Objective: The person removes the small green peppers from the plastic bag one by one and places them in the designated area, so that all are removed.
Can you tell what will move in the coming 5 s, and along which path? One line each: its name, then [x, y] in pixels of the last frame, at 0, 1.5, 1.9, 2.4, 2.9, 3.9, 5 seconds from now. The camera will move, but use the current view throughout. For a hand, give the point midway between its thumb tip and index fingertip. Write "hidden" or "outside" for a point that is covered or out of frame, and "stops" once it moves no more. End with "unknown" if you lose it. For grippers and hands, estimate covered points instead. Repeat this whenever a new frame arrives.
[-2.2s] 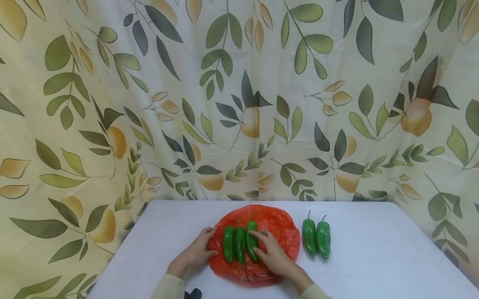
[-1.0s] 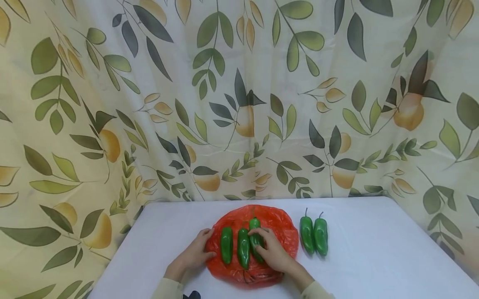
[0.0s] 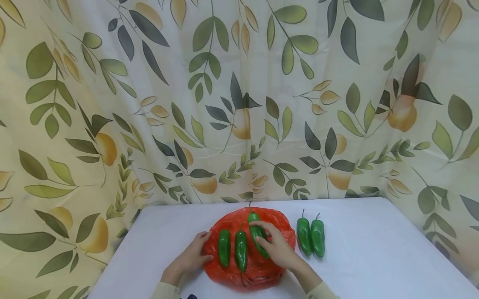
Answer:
green pepper: [257, 234] [302, 228] [314, 224] [327, 228] [333, 232] [332, 239] [332, 238]
right hand: [260, 230] [306, 218] [319, 214] [331, 220] [337, 222] [336, 228] [337, 226]

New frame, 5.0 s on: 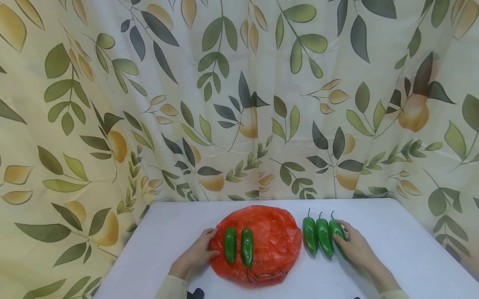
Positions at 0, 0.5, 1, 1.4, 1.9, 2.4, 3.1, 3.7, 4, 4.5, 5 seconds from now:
green pepper: [247, 248] [247, 248] [247, 248] [247, 248] [247, 248] [246, 246] [247, 246] [249, 245] [250, 245] [258, 236] [265, 222]
right hand: [344, 226] [345, 221] [329, 220] [314, 223] [267, 236] [250, 253] [252, 255] [255, 254] [255, 252] [265, 241] [273, 221]

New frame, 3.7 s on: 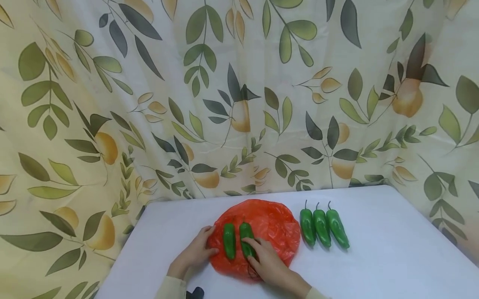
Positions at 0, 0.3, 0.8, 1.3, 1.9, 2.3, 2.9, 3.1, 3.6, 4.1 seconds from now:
green pepper: [247, 241] [248, 241] [255, 231] [261, 217] [271, 209] [274, 207] [279, 206] [279, 206] [276, 210] [284, 213]
right hand: [253, 250] [252, 248] [262, 236] [269, 216] [279, 207] [278, 207] [279, 206] [280, 204] [278, 206] [287, 208]

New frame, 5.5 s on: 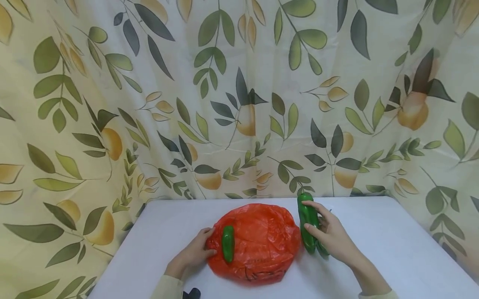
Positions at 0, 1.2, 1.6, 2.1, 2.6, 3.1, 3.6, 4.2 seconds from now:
green pepper: [308, 216] [331, 211] [339, 210] [348, 215] [352, 220] [352, 227] [352, 232] [351, 236]
right hand: [311, 212] [334, 206] [343, 203] [353, 207] [357, 210] [359, 214] [358, 220] [355, 223]

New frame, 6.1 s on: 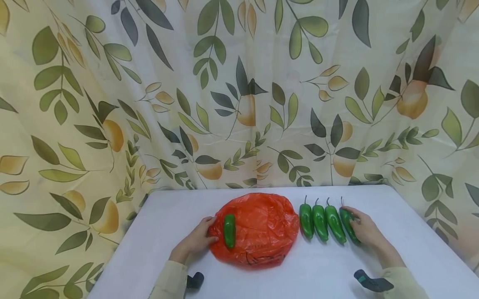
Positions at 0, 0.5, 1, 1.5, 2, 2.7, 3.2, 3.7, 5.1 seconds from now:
right hand: [355, 212] [353, 211] [357, 208] [357, 203] [331, 204] [300, 215] [264, 225] [238, 228] [239, 232]

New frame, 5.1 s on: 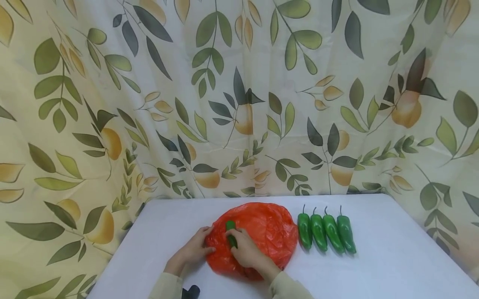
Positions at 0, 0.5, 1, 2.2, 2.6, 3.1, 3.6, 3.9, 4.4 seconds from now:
green pepper: [232, 236] [245, 238] [269, 211] [278, 203] [276, 206] [278, 204] stops
right hand: [236, 241] [256, 236] [278, 209] [286, 203] [281, 205] [289, 198] [289, 195] [288, 196] [286, 199]

